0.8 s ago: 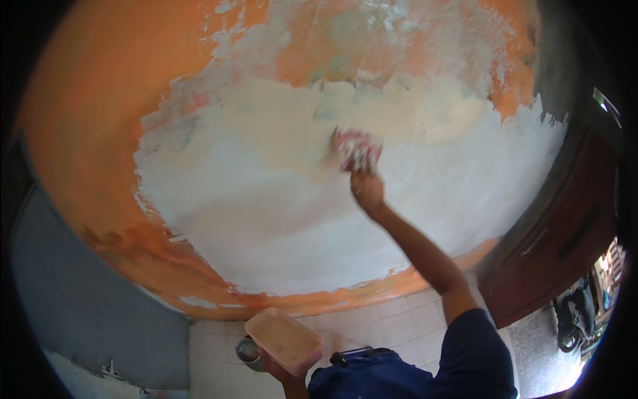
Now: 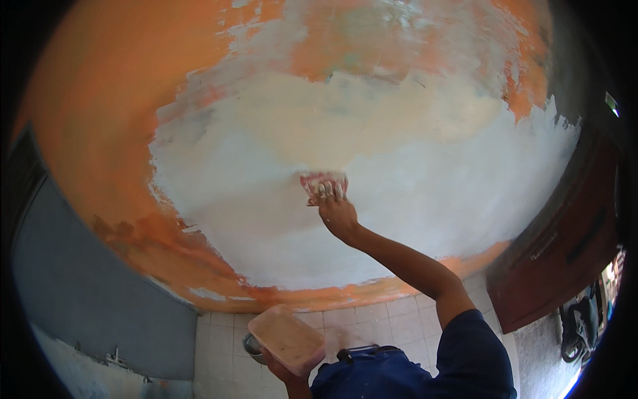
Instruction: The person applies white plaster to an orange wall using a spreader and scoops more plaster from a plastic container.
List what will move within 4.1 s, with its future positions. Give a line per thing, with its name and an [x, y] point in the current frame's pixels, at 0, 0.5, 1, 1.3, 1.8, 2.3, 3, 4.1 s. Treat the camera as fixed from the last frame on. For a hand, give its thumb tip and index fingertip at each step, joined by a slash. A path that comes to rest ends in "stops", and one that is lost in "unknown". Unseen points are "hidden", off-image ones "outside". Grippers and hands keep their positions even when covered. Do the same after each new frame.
pink plaster spreader: [325, 188] [356, 110] [332, 191] [393, 110] [366, 93] [329, 188] [356, 165] [358, 132]
right hand: [326, 204]/[322, 185] [353, 138]/[354, 116] [341, 212]/[337, 193] [391, 137]/[393, 114] [370, 127]/[367, 98] [327, 210]/[325, 193] [358, 186]/[355, 167] [371, 162]/[367, 138]

